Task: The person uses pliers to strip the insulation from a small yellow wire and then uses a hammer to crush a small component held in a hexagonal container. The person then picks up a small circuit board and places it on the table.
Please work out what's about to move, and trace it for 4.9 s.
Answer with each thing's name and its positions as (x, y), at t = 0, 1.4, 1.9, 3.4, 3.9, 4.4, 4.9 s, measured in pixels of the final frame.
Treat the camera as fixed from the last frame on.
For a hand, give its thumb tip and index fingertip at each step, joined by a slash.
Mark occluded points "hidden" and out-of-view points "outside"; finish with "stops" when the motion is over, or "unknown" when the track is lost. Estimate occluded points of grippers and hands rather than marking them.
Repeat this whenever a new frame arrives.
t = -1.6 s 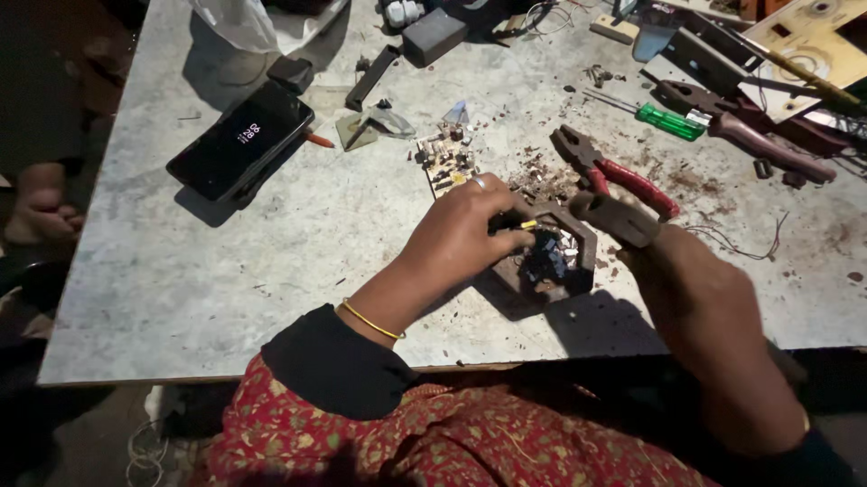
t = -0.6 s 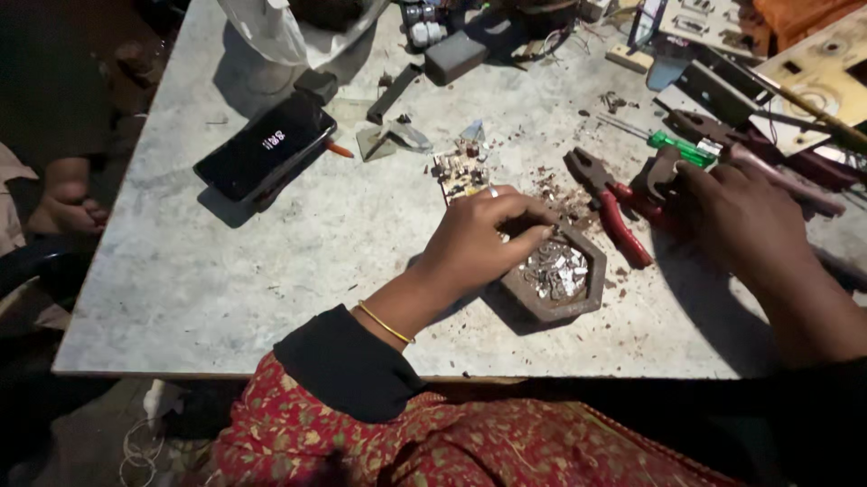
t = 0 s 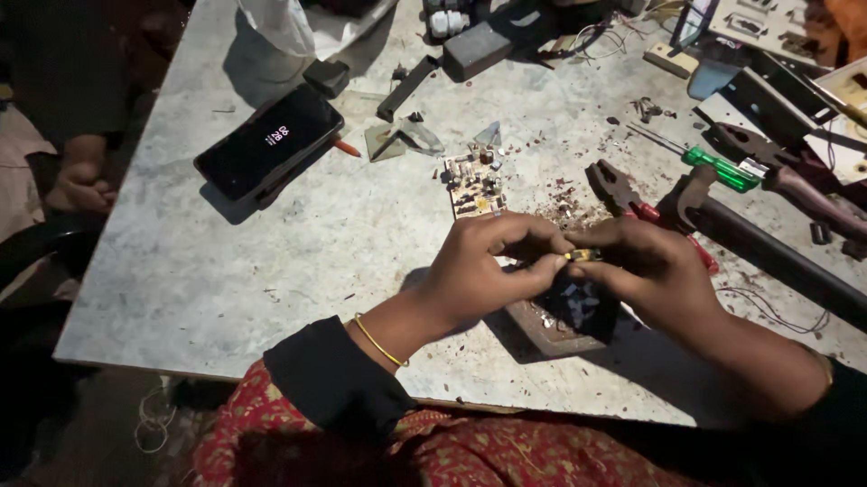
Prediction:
small yellow-taped electronic component: (580, 254) (584, 254) (573, 253) (584, 244) (598, 227) (573, 248) (576, 252)
left hand: (552, 263)/(557, 246) (558, 260)/(568, 249) (567, 265)/(570, 237) (554, 245)/(570, 244) (548, 239)/(557, 193) (560, 256)/(558, 232) (563, 265)/(571, 236)
right hand: (581, 273)/(577, 241) (586, 281)/(600, 260) (588, 267)/(586, 241) (607, 247)/(595, 230) (617, 231)/(603, 210) (589, 263)/(586, 243) (587, 274)/(585, 244)

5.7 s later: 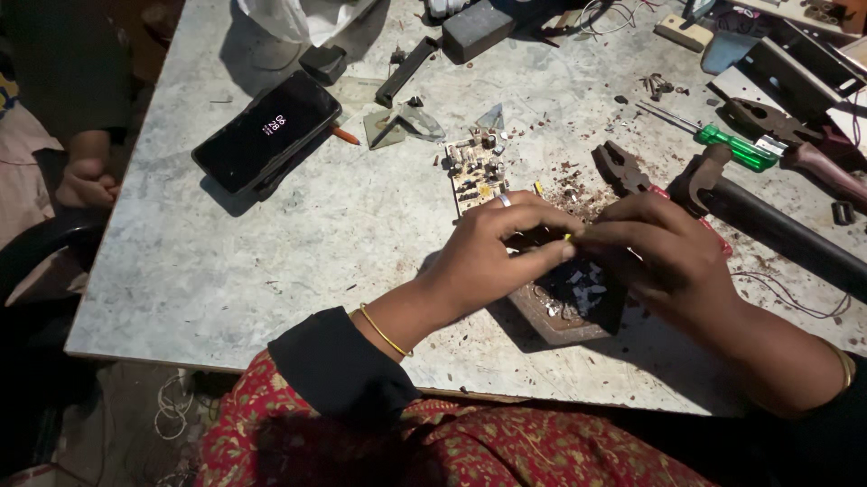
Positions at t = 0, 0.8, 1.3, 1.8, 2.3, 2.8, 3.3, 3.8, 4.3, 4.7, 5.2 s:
claw hammer with dark handle: (769, 229) (769, 229) (724, 207) (689, 190) (660, 176) (775, 208) (755, 164) (680, 290) (724, 258) (748, 236) (673, 290)
small yellow-taped electronic component: (570, 238) (585, 235) (665, 237) (627, 250) (592, 263) (559, 275) (557, 283) stops
left hand: (568, 254)/(579, 229) (571, 244)/(585, 223) (630, 243)/(643, 219) (646, 253)/(641, 222) (505, 272)/(507, 244) (546, 285)/(544, 263) (548, 295)/(546, 271) stops
right hand: (595, 257)/(589, 230) (629, 260)/(619, 236) (636, 267)/(623, 221) (493, 256)/(476, 225) (599, 220)/(601, 193) (729, 213)/(743, 189) (731, 212)/(735, 211) (673, 318)/(666, 277) (686, 310)/(675, 273) (697, 291)/(689, 260) (681, 309)/(673, 282)

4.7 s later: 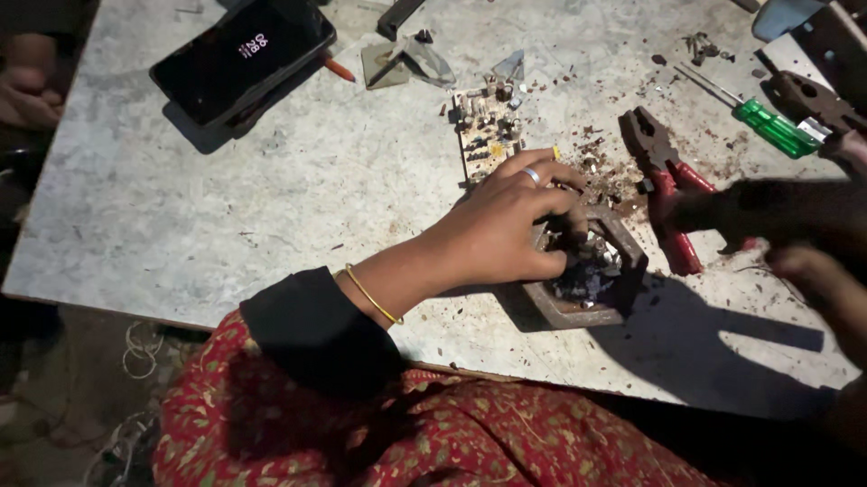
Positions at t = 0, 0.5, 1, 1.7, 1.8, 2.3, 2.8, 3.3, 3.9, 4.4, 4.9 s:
claw hammer with dark handle: (786, 214) (691, 264) (727, 226) (746, 253) (691, 263) (738, 236) (731, 237) (722, 244) (688, 257) (747, 272) (671, 261)
small yellow-taped electronic component: (572, 248) (576, 248) (583, 230) (576, 245) (576, 247) (574, 246) (572, 245) (569, 244) stops
left hand: (555, 260)/(566, 233) (556, 261)/(569, 236) (572, 239)/(591, 219) (566, 253)/(606, 196) (570, 255)/(608, 198) (568, 261)/(592, 229) (559, 271)/(571, 246) (560, 262)/(557, 239) (563, 252)/(579, 222) (556, 252)/(594, 212) (551, 251)/(600, 187)
right hand: (720, 268)/(714, 234) (698, 285)/(692, 256) (693, 262)/(694, 228) (695, 288)/(680, 248) (684, 292)/(666, 245) (708, 272)/(696, 223) (707, 270)/(702, 217) (705, 275)/(689, 220) (694, 287)/(672, 234) (682, 303)/(660, 239) (677, 284)/(651, 236)

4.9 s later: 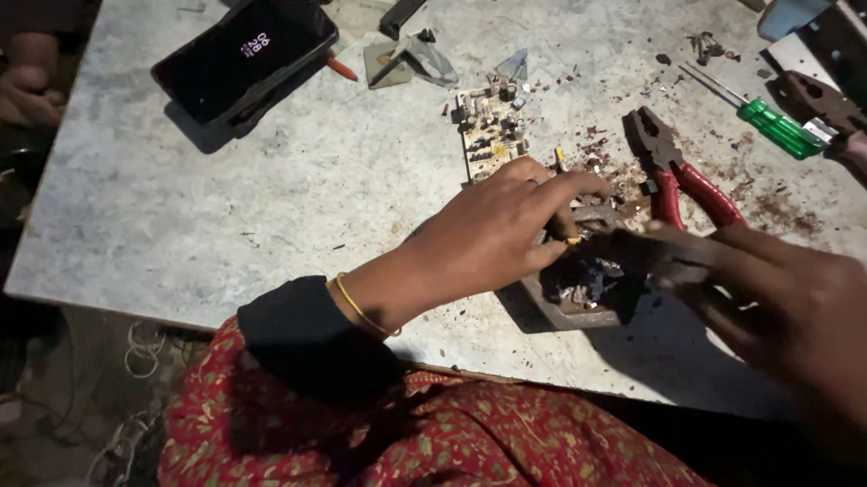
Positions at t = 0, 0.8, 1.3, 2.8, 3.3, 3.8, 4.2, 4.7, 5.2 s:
claw hammer with dark handle: (684, 261) (763, 202) (776, 151) (814, 184) stops
small yellow-taped electronic component: (573, 239) (580, 235) (595, 220) (620, 215) (611, 220) (611, 224) (605, 227) (615, 222) (609, 209)
left hand: (558, 249)/(609, 184) (574, 249)/(619, 187) (590, 235)/(596, 209) (602, 228)/(614, 202) (607, 236)/(598, 203) (606, 242)/(610, 204) (606, 245)/(609, 206) (595, 234)/(611, 198) (610, 234)/(621, 188)
right hand: (689, 283)/(662, 234) (715, 245)/(690, 211) (765, 146)/(779, 117) (636, 225)/(653, 201) (629, 240)/(621, 208) (626, 232)/(618, 222) (626, 231)/(616, 221) (649, 223)/(640, 217) (644, 223)/(635, 214)

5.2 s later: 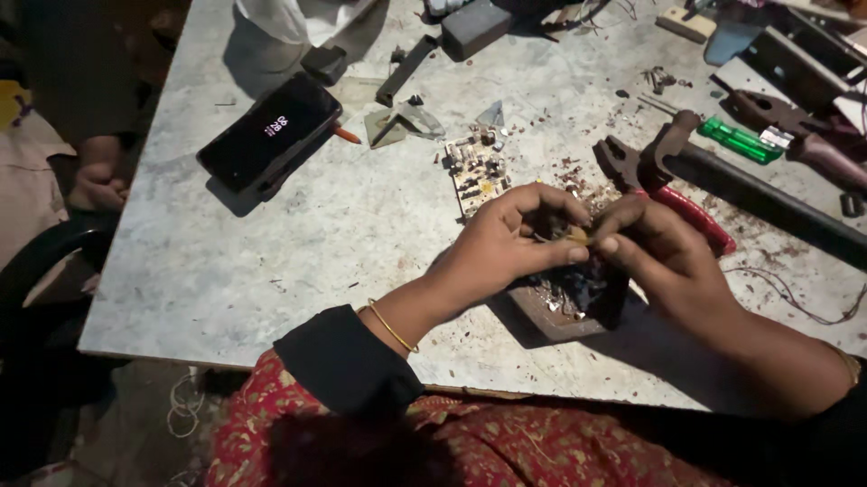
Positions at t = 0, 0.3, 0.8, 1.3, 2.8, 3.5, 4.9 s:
small yellow-taped electronic component: (578, 235) (574, 223) (573, 223) (571, 227) (575, 234) (529, 275) (575, 251)
left hand: (579, 254)/(584, 217) (558, 232)/(580, 199) (561, 228)/(564, 201) (552, 228)/(572, 209) (560, 246)/(569, 223) (549, 219)/(561, 191) (565, 260)/(570, 229)
right hand: (610, 245)/(602, 238) (626, 226)/(620, 216) (581, 239)/(580, 213) (607, 237)/(602, 229) (608, 235)/(599, 232) (586, 276)/(573, 242) (605, 256)/(588, 228)

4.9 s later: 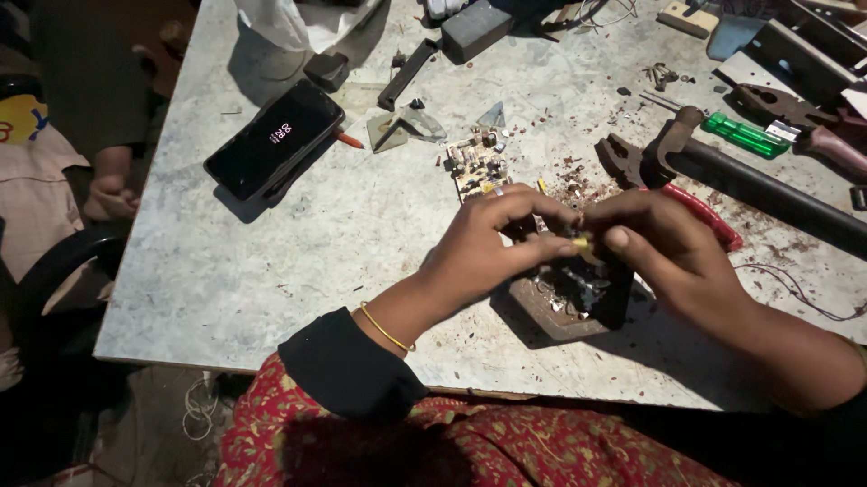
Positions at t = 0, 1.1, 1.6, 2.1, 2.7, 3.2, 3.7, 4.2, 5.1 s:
small yellow-taped electronic component: (581, 245) (576, 247) (573, 254) (583, 250) (588, 255) (587, 247) (586, 251) (591, 262) (588, 253)
left hand: (569, 254)/(574, 223) (571, 257)/(581, 233) (563, 263)/(572, 242) (572, 260)/(581, 232) (579, 270)/(588, 245) (580, 261)/(587, 237) (582, 267)/(589, 239) (586, 281)/(586, 243) (583, 261)/(571, 244)
right hand: (612, 248)/(594, 221) (602, 258)/(605, 248) (604, 264)/(605, 256) (607, 273)/(599, 233) (608, 276)/(607, 259) (615, 272)/(613, 253) (620, 277)/(620, 258) (614, 273)/(614, 255) (609, 268)/(611, 255)

